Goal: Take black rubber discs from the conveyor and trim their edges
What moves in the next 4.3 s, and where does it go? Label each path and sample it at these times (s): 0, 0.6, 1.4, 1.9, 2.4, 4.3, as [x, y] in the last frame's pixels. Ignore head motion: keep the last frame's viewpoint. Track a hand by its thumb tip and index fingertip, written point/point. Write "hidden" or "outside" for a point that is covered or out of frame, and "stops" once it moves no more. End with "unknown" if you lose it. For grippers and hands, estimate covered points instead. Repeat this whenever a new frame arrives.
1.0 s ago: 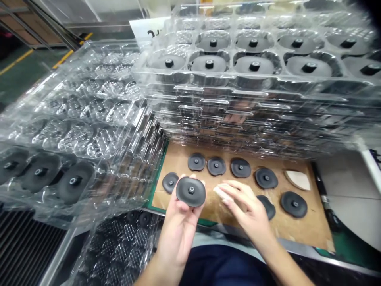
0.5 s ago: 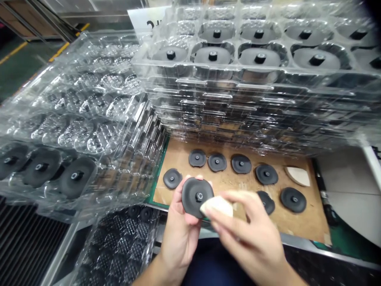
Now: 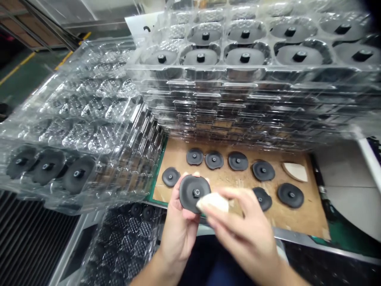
black rubber disc: [195, 194] [210, 197] [219, 196] [227, 216] hidden hidden
white wedge-shaped sponge: [214, 203] [227, 198] [224, 203] [237, 209] [235, 213] hidden
left hand: [193, 206]/[186, 175] [219, 207]/[203, 175] [218, 202]/[213, 181] [236, 217]/[224, 186] unknown
right hand: [217, 211]/[204, 200] [227, 203]/[211, 191] [241, 208]/[226, 196] [241, 216]/[224, 213] [257, 214]/[235, 215] [250, 219]/[220, 218]

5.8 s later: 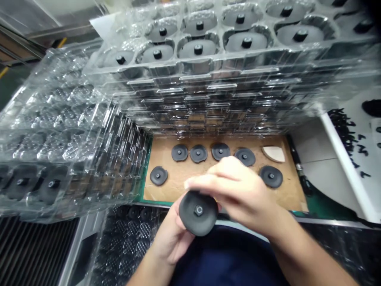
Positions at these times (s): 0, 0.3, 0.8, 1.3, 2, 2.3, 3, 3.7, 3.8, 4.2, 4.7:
black rubber disc: [198, 212] [197, 208] [207, 219] [210, 217] [196, 189] [194, 199] [186, 233] [169, 265] [164, 257] [187, 244] [199, 248]
white wedge-shaped sponge: hidden [225, 204] [218, 202] [204, 200] [185, 197] [197, 217] [197, 180] stops
left hand: [198, 212]/[203, 186] [185, 212]/[197, 187] [213, 217]/[219, 195] [213, 213]/[213, 186] [192, 195]/[193, 177] [198, 209]/[195, 178] [163, 250]/[183, 206] outside/[165, 224] outside/[158, 218] [201, 256]/[137, 228] [215, 266]/[188, 202]
right hand: [208, 193]/[189, 197] [229, 196]/[220, 193] [223, 200]/[201, 206] [221, 207]/[196, 208] [200, 211]/[185, 197] [208, 214]/[192, 210] [202, 189]/[196, 175] unknown

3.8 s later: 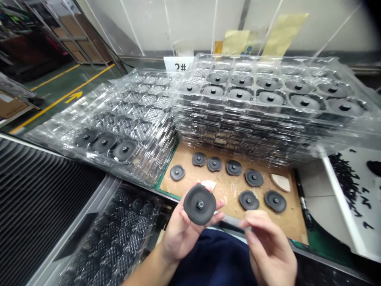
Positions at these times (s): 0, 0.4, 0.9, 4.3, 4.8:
black rubber disc: [199, 205] [214, 203] [217, 216] [231, 223] [194, 172]
left hand: [187, 214]/[196, 185] [216, 223]/[195, 177] [225, 234]/[213, 185] [228, 239]/[237, 222] [187, 172]/[191, 166]
right hand: [243, 229]/[240, 222] [248, 209]/[241, 208] [226, 219]/[233, 218] [230, 232]/[216, 215] [209, 187]/[210, 179]

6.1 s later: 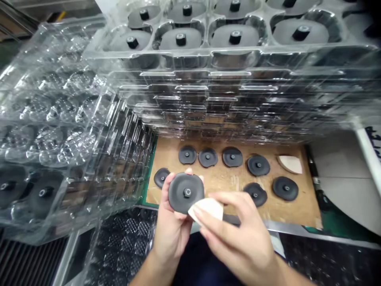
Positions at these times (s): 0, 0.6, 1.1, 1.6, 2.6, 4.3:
black rubber disc: [186, 193] [206, 208] [220, 207] [218, 207] [216, 202] [236, 242]
white wedge-shaped sponge: [207, 211] [238, 205] [243, 184] [244, 218] [244, 222] [247, 201]
left hand: [194, 206]/[173, 176] [203, 219]/[198, 182] [224, 221]/[203, 182] [228, 226]/[201, 185] [208, 215]/[203, 175] [228, 264]/[227, 200]
right hand: [210, 207]/[195, 197] [239, 204]/[219, 199] [248, 212]/[233, 200] [248, 228]/[233, 216] [246, 213]/[236, 208] [263, 216]/[240, 207]

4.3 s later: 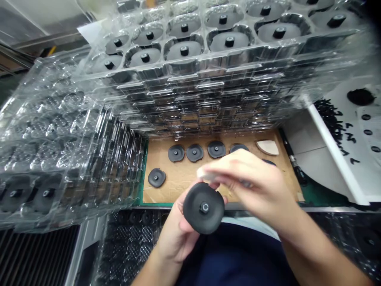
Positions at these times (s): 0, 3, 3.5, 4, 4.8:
black rubber disc: [204, 208] hidden hidden [192, 209] [188, 207]
white wedge-shaped sponge: [208, 174] [179, 226] [204, 198] [194, 196] [193, 233]
right hand: [220, 183]/[203, 179] [205, 218]/[187, 228] [211, 206]/[192, 213] [210, 212]/[189, 212] [192, 223]/[176, 218]

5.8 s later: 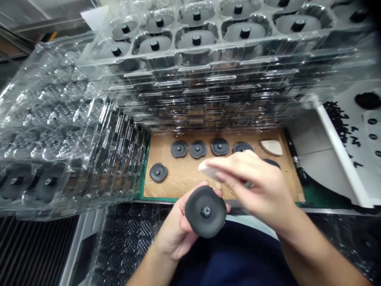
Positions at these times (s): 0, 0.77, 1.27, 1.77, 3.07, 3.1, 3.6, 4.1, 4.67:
black rubber disc: [205, 211] [194, 195] [212, 205] [195, 202] [202, 208] [200, 212] [196, 205] [194, 198] [203, 185]
white wedge-shaped sponge: [210, 170] [197, 216] [207, 179] [205, 166] [214, 191] [217, 192] [208, 207] [230, 192] [188, 187]
left hand: [192, 224]/[208, 185] [203, 201]/[199, 173] [210, 217]/[209, 184] [191, 205]/[199, 186] [201, 222]/[200, 180] [199, 225]/[198, 181] unknown
right hand: [222, 179]/[204, 175] [200, 210]/[182, 204] [227, 199]/[208, 194] [212, 171]/[199, 169] [228, 194]/[205, 200] [233, 193]/[213, 197] [240, 211]/[214, 205] [228, 189]/[214, 188] [217, 206]/[198, 189]

